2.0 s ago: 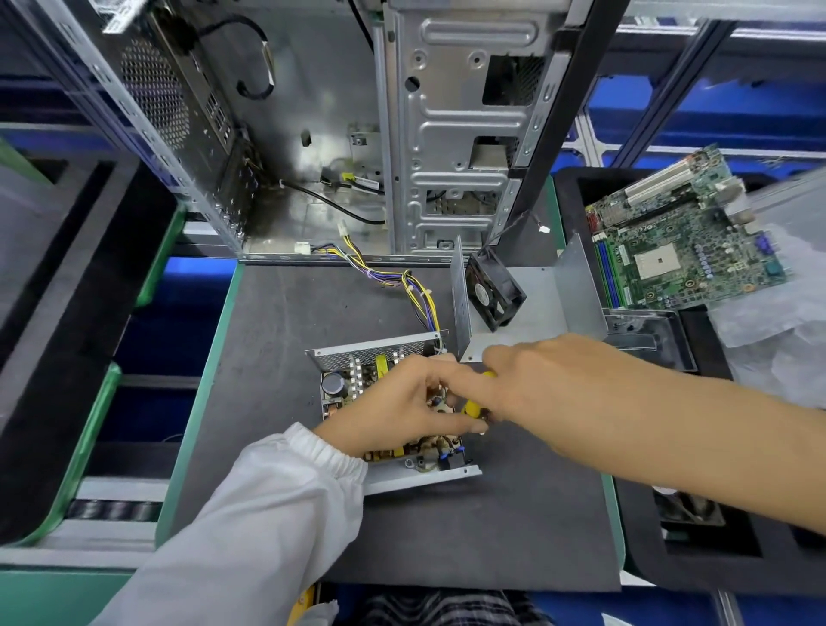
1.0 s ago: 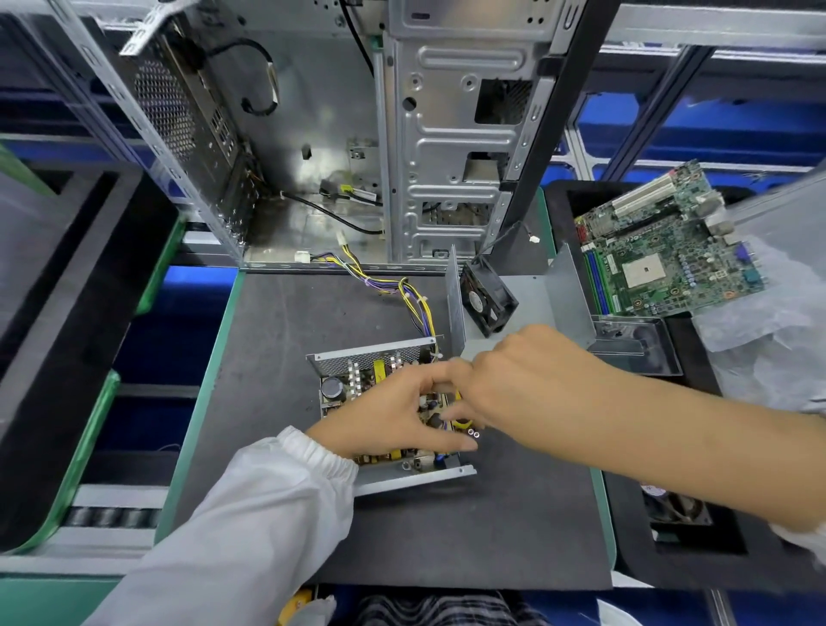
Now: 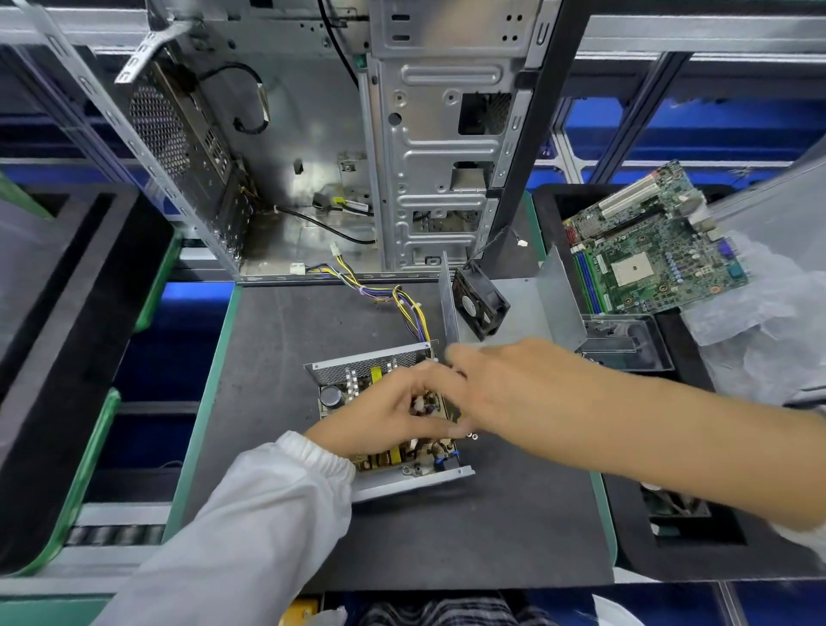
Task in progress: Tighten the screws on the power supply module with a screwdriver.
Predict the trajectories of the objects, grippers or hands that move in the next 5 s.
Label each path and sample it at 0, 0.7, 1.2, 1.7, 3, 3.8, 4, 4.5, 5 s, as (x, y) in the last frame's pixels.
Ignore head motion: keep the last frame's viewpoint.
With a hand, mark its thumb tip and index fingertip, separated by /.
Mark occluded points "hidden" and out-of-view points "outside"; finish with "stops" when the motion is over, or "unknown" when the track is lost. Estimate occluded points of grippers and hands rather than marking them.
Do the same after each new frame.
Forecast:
yellow and black screwdriver: hidden (459, 416) (572, 382) (581, 403) (554, 324) (554, 324) (556, 324) (546, 348) (575, 350)
small screw: hidden hidden hidden hidden (461, 349) (475, 339) (479, 338) (486, 359) (515, 359)
left hand: (470, 426)/(476, 405) (473, 433)/(479, 419) (466, 407)/(470, 403) (488, 427)/(484, 420) (467, 356)/(458, 353) (472, 372)/(463, 338) (443, 326)/(414, 310) (442, 340)/(437, 333) (418, 348)/(439, 346)
right hand: (459, 419)/(448, 396) (439, 394)/(446, 375) (559, 361)/(576, 350) (577, 390)/(586, 377) (583, 311)/(578, 329) (572, 332)/(569, 335) (576, 333)/(573, 335) (566, 348)/(554, 344) (600, 354)/(577, 347)

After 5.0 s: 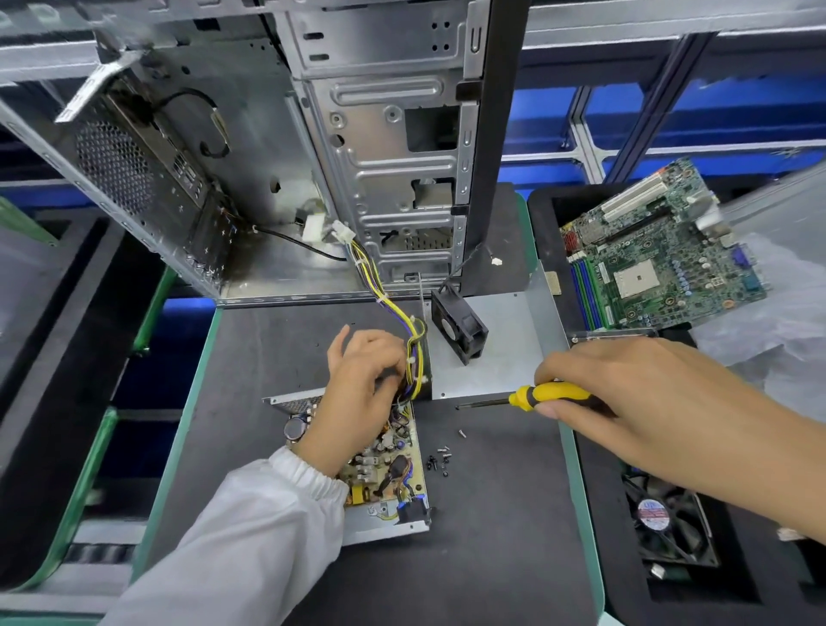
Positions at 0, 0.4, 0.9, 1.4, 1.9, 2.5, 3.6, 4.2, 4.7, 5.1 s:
yellow and black screwdriver: (527, 398) (487, 405) (436, 411) (423, 409) (418, 409) (417, 407) hidden hidden (393, 399) (401, 395)
open power supply module with wires: (361, 465) (347, 481) (341, 484) (335, 485) (339, 484) (341, 484) stops
small screw: (460, 407) (426, 416) (389, 423) hidden hidden hidden hidden hidden hidden hidden
left hand: (384, 377)/(400, 379) (400, 391)/(366, 403) (342, 393)/(351, 393) (349, 392)/(350, 393) (351, 393)/(349, 391) (350, 394)/(349, 392) (352, 391)/(349, 389) (332, 395)/(300, 399) (417, 405)/(404, 373) (416, 405)/(415, 387)
right hand: (546, 408)/(535, 390) (489, 408)/(498, 397) (429, 406)/(465, 403) (414, 402)/(447, 400) (411, 399)/(440, 396) (408, 397)/(434, 393) (448, 398)/(437, 394) (363, 375)/(402, 376) (400, 393)/(377, 371) (389, 388)/(374, 356)

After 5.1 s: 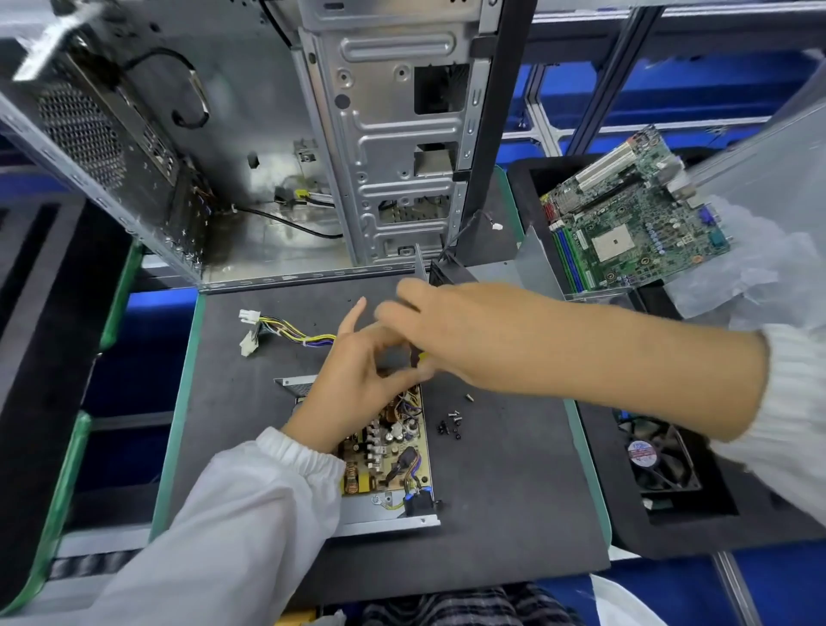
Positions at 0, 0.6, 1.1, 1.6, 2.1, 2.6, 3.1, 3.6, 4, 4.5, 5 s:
yellow and black screwdriver: (423, 358) (428, 375) (423, 370) (417, 365) (411, 360) (417, 370) (418, 373) (459, 386) (476, 403) (457, 397) (452, 385)
open power supply module with wires: (368, 448) (368, 448) (368, 448) (368, 448) (368, 448) (368, 448) (368, 448) (365, 446) (360, 411) (346, 382) (342, 383)
left hand: (433, 369)/(432, 350) (445, 384)/(444, 340) (449, 396)/(439, 357) (451, 389)/(445, 371) (443, 377)/(440, 357) (429, 375)/(434, 356) (428, 379)/(440, 349) (379, 390)/(388, 367) (375, 343)/(380, 331) (339, 330)/(340, 303) (345, 355)/(348, 363)
right hand: (411, 352)/(393, 322) (426, 356)/(436, 339) (409, 377)/(452, 352) (405, 367)/(437, 346) (419, 367)/(398, 334) (438, 351)/(404, 330) (439, 349)/(397, 329) (477, 371)/(481, 371) (460, 413)/(481, 405) (444, 406)/(455, 405) (445, 400)/(450, 399)

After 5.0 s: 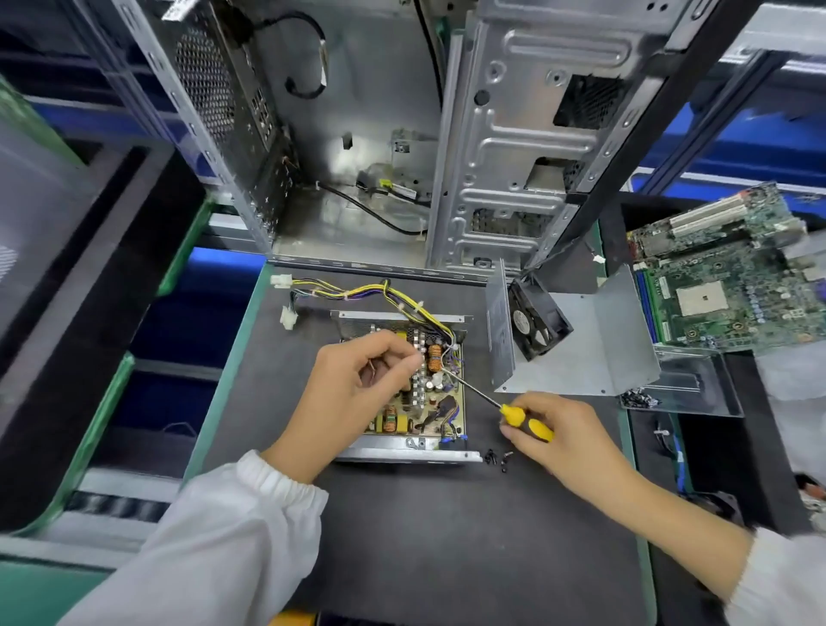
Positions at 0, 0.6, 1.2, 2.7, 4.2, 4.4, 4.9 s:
yellow and black screwdriver: (512, 416) (507, 455) (515, 446) (486, 319) (482, 334) (484, 335) (478, 413)
small screw: hidden hidden hidden (377, 313) (388, 339) (390, 339) (399, 434)
left hand: (416, 362)/(419, 372) (415, 364)/(419, 371) (404, 357)/(406, 362) (367, 324)/(384, 312) (381, 339)/(397, 322) (386, 342)/(395, 316) (371, 356)/(379, 369)
right hand: (501, 429)/(507, 430) (494, 468)/(504, 461) (500, 465)/(517, 462) (477, 328)/(468, 322) (487, 327)/(484, 351) (488, 328)/(486, 350) (464, 428)/(472, 403)

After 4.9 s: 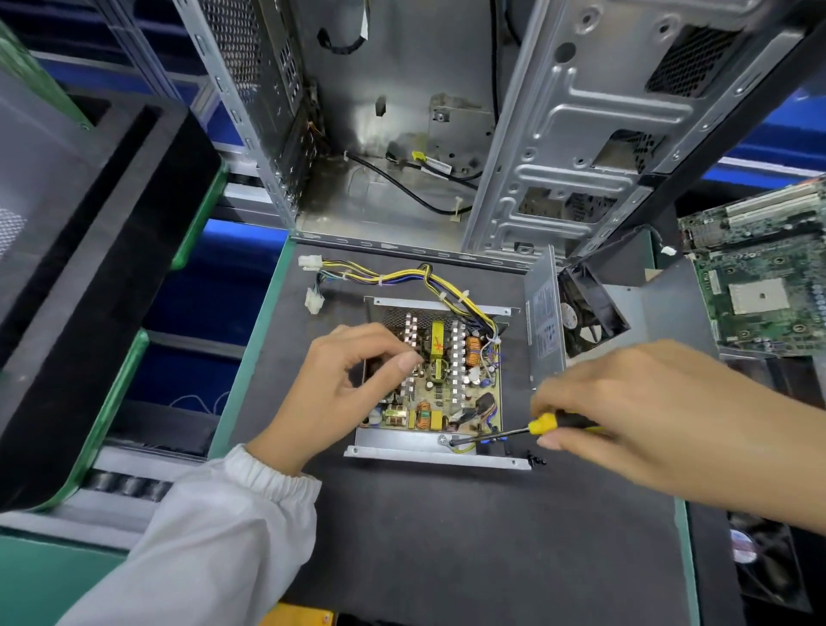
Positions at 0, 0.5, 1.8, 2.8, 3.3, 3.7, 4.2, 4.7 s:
yellow and black screwdriver: (542, 425) (496, 435) (490, 431) (511, 428) (510, 434) (501, 433) (481, 424) (488, 425)
left hand: (413, 351)/(418, 364) (415, 354)/(419, 368) (422, 444)/(418, 469) (431, 452)/(461, 440) (439, 464)/(462, 447) (444, 466)/(461, 441) (442, 471)/(458, 440) (443, 472)/(467, 457)
right hand: (530, 443)/(532, 411) (508, 428)/(498, 418) (513, 423)/(499, 417) (525, 423)/(519, 417) (529, 426)/(528, 426) (518, 418)/(517, 423) (511, 397)/(506, 391) (493, 408)/(466, 379)

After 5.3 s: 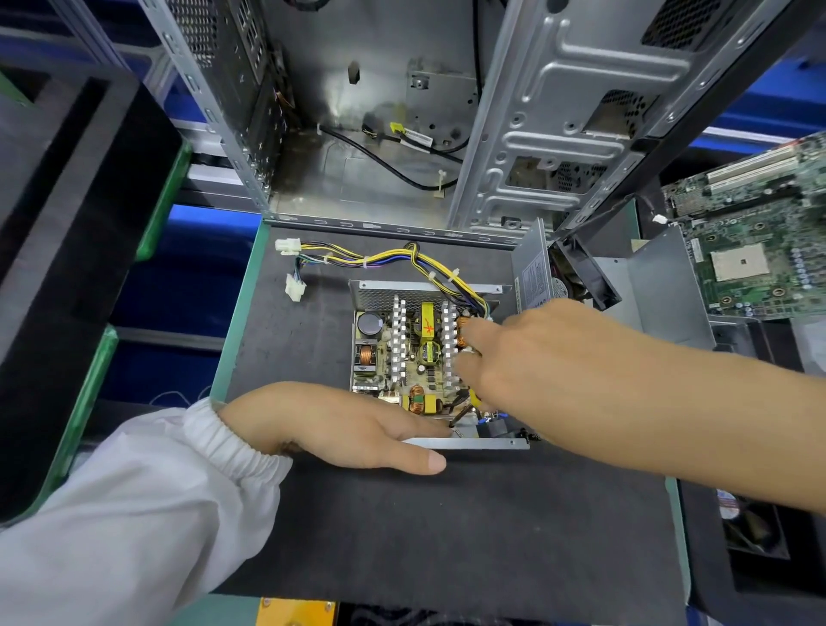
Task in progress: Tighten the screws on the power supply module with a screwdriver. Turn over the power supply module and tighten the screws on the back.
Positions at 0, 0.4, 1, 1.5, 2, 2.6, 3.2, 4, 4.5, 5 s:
yellow and black screwdriver: (474, 400) (473, 393) hidden hidden hidden (483, 404) (512, 384) (556, 355) (581, 425) (573, 386)
open power supply module with wires: (425, 365) (425, 365) (429, 366) (429, 366) (429, 366) (429, 366) (429, 366) (439, 375) (404, 441) (397, 439)
left hand: (442, 455)/(461, 444) (443, 456)/(467, 439) (493, 422)/(509, 374) (467, 405)/(485, 385) (487, 420)/(485, 398) (482, 399)/(490, 356) (491, 415)/(488, 378) (432, 437)/(390, 436) (401, 418)/(410, 418) (415, 406)/(436, 404)
right hand: (501, 368)/(492, 368) (502, 356)/(491, 365) (472, 365)/(487, 378) (458, 383)/(461, 364) (491, 443)/(528, 421) (501, 398)/(542, 378) (486, 403)/(543, 385) (550, 342)/(622, 346) (529, 433)/(507, 424) (489, 415)/(486, 411)

